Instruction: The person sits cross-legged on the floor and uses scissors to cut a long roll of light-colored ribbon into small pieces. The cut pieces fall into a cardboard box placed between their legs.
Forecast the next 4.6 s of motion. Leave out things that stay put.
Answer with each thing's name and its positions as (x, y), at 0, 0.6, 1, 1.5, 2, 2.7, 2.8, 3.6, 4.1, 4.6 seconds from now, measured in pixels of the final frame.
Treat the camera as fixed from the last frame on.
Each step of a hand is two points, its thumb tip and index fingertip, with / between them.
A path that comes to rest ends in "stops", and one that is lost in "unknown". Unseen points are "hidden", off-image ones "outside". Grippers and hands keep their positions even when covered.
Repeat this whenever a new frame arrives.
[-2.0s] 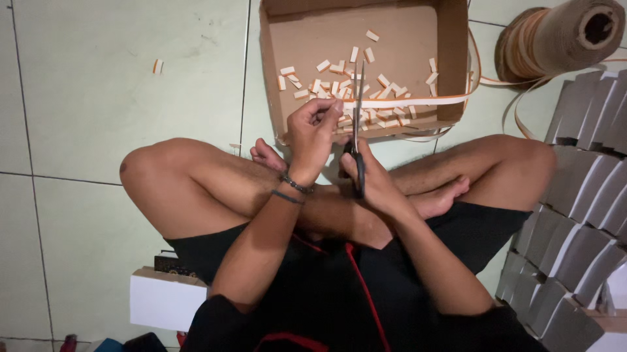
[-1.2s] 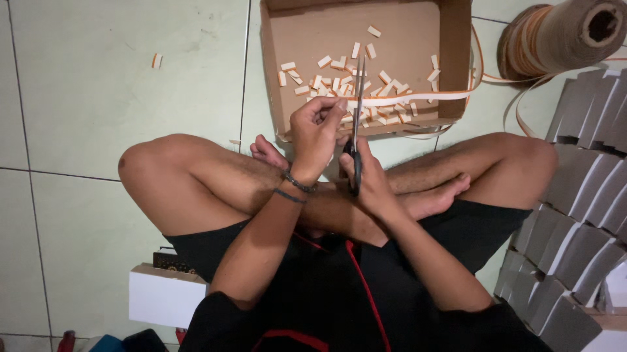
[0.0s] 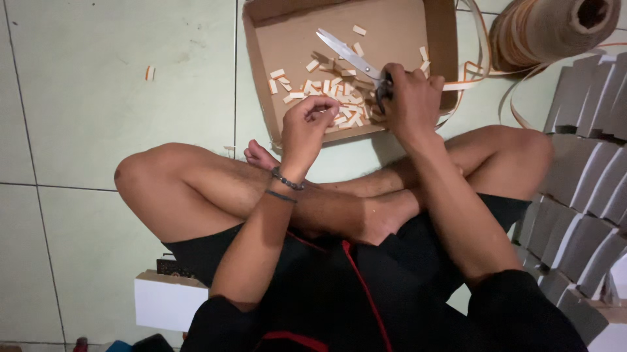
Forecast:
black-handled scissors: (372, 74) (379, 84) (376, 85) (370, 84) (368, 84) (370, 86) (370, 86) (370, 186) (344, 141) (343, 135)
long white ribbon with orange edge: (453, 86) (441, 96) (438, 96) (432, 95) (432, 95) (432, 95) (431, 95) (398, 90) stops
left hand: (335, 108)/(338, 108) (338, 106)/(335, 90) (340, 113)/(337, 100) (339, 111)/(341, 104) (339, 111)/(342, 103) (341, 111)/(343, 106) (343, 113)/(345, 107) (327, 98)/(329, 95) (324, 106)/(324, 101) (328, 107)/(329, 103)
right hand: (390, 98)/(386, 72) (364, 115)/(370, 86) (361, 114)/(365, 86) (351, 116)/(360, 84) (353, 112)/(362, 87) (349, 112)/(358, 87) (350, 114)/(358, 88) (375, 205)/(337, 196) (328, 160)/(328, 157) (333, 155)/(330, 142)

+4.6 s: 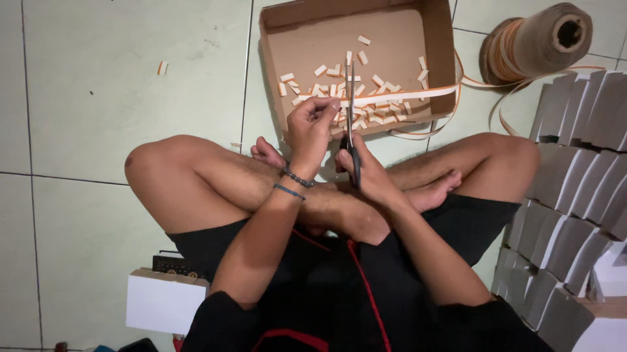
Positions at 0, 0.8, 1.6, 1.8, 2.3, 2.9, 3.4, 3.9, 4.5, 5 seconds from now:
black-handled scissors: (350, 133) (350, 134) (370, 140) (407, 76) (372, 77) (387, 60) (395, 57) (389, 71) (384, 78) (396, 75)
long white ribbon with orange edge: (402, 96) (402, 92) (418, 89) (445, 84) (452, 82) (460, 75) (474, 79) (475, 78) (468, 73) (466, 101)
left hand: (340, 103)/(340, 100) (336, 102)/(336, 99) (328, 101)/(328, 97) (331, 104)/(333, 93) (340, 107)/(337, 99) (339, 109)/(338, 104) (336, 104)/(334, 93) (336, 106)/(336, 98) (337, 106)/(338, 98) (343, 105)/(342, 98)
right hand: (340, 151)/(336, 140) (340, 152)/(336, 143) (356, 145)/(364, 129) (402, 111)/(408, 77) (389, 102)/(388, 75) (396, 87)/(400, 51) (405, 89)/(415, 63) (407, 97)/(410, 75) (399, 101)/(401, 76) (402, 105)/(405, 66)

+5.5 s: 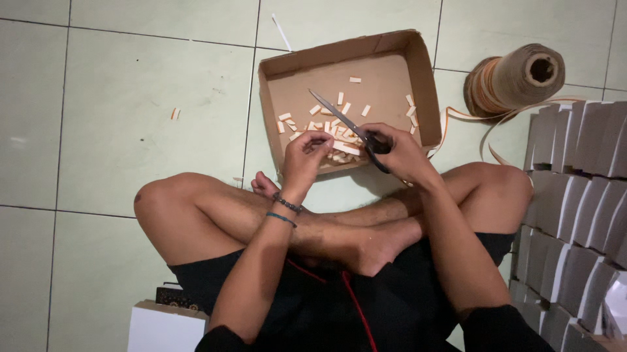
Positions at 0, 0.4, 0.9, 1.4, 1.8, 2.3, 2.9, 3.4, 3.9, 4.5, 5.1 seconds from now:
black-handled scissors: (357, 132) (354, 124) (351, 127) (353, 125) (353, 127) (352, 127) (353, 126) (388, 182) (345, 184) (337, 166) (338, 165)
long white ribbon with orange edge: (349, 150) (433, 152) (424, 156) (427, 161) (428, 161) (428, 161) (426, 159) (369, 143) (365, 143) (368, 147) (369, 148)
left hand: (332, 141)/(331, 135) (336, 147)/(336, 138) (341, 148)/(340, 140) (344, 150)/(343, 140) (341, 147)/(344, 141) (343, 146)/(344, 141) (339, 148)/(340, 145) (319, 133)/(320, 130) (312, 131)/(314, 127) (322, 132)/(323, 131) (321, 135)/(322, 133)
right hand: (363, 154)/(359, 128) (351, 152)/(356, 121) (348, 152)/(354, 125) (348, 148)/(356, 120) (348, 150)/(355, 123) (347, 150)/(354, 125) (352, 150)/(356, 126) (363, 209)/(364, 172) (346, 191)/(334, 197) (327, 178)/(324, 173) (327, 178)/(324, 169)

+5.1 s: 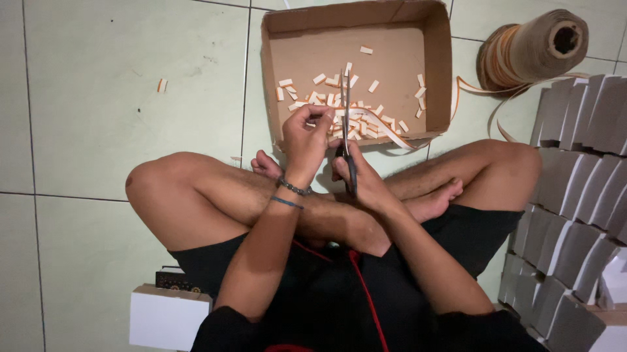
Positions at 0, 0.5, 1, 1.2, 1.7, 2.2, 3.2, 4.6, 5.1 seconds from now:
black-handled scissors: (347, 143) (346, 142) (346, 141) (347, 141) (385, 101) (371, 101) (380, 98) (371, 102) (363, 106)
long white ribbon with orange edge: (382, 125) (384, 124) (383, 121) (381, 119) (362, 113) (357, 106) (435, 141) (429, 137) (428, 138)
left hand: (330, 110)/(330, 108) (330, 111)/(331, 109) (330, 110)/(330, 109) (330, 112)/(331, 109) (326, 111)/(328, 100) (330, 116)/(332, 106) (344, 123)/(341, 105) (347, 124)/(349, 117) (346, 124)/(346, 118)
right hand: (336, 158)/(331, 147) (336, 156)/(331, 146) (337, 159)/(331, 150) (337, 157)/(331, 151) (370, 124)/(389, 101) (367, 121)/(374, 100) (360, 125)/(376, 99) (353, 129)/(366, 103) (351, 131)/(364, 106)

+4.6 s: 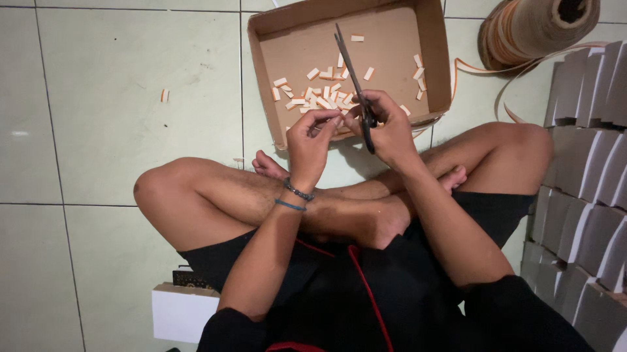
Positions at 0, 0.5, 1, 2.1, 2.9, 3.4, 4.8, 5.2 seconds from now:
black-handled scissors: (360, 95) (352, 99) (349, 103) (607, 30) (354, 172) (346, 143) (340, 142) (382, 99)
long white ribbon with orange edge: (421, 125) (420, 126) (421, 125) (371, 116) (394, 108) (389, 96) (390, 93) (403, 80)
left hand: (337, 119)/(338, 111) (336, 118)/(336, 112) (340, 126)/(341, 118) (328, 118)/(328, 118) (316, 115)/(317, 111) (321, 113)/(322, 110) (324, 113)/(324, 112) (325, 113)/(325, 102)
right hand: (344, 123)/(355, 96) (341, 126)/(353, 99) (343, 130)/(352, 106) (566, 60)/(611, 27) (357, 171)/(340, 186) (341, 155)/(328, 154) (332, 161)/(330, 154) (359, 125)/(370, 106)

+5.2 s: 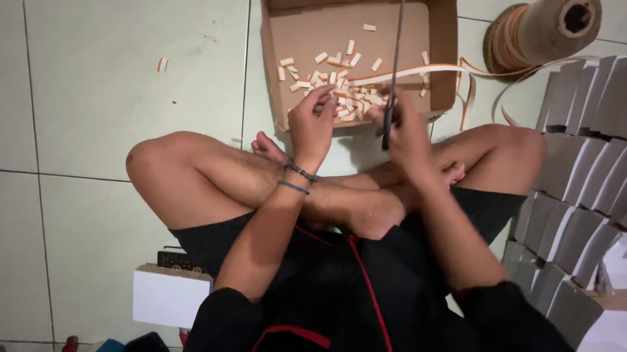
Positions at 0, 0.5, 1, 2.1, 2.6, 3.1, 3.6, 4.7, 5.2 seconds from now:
black-handled scissors: (393, 88) (379, 57) (412, 74) (405, 76) (373, 81) (388, 77) (390, 77) (387, 80) (421, 97)
long white ribbon with orange edge: (416, 70) (448, 70) (456, 84) (447, 79) (435, 84) (437, 80) (436, 80) (436, 80) (400, 87)
left hand: (334, 98)/(334, 86) (338, 98)/(339, 93) (339, 101)/(341, 96) (341, 99)/(339, 93) (348, 106)/(351, 97) (351, 105)/(350, 95) (353, 106)/(353, 98) (351, 105)/(351, 100) (332, 93)/(331, 89)
right hand: (368, 112)/(380, 94) (389, 82)/(391, 64) (386, 99)/(405, 78) (376, 105)/(389, 78) (357, 112)/(365, 83) (357, 108)/(371, 81) (358, 106)/(372, 81) (357, 108)/(371, 86) (401, 118)/(394, 119)

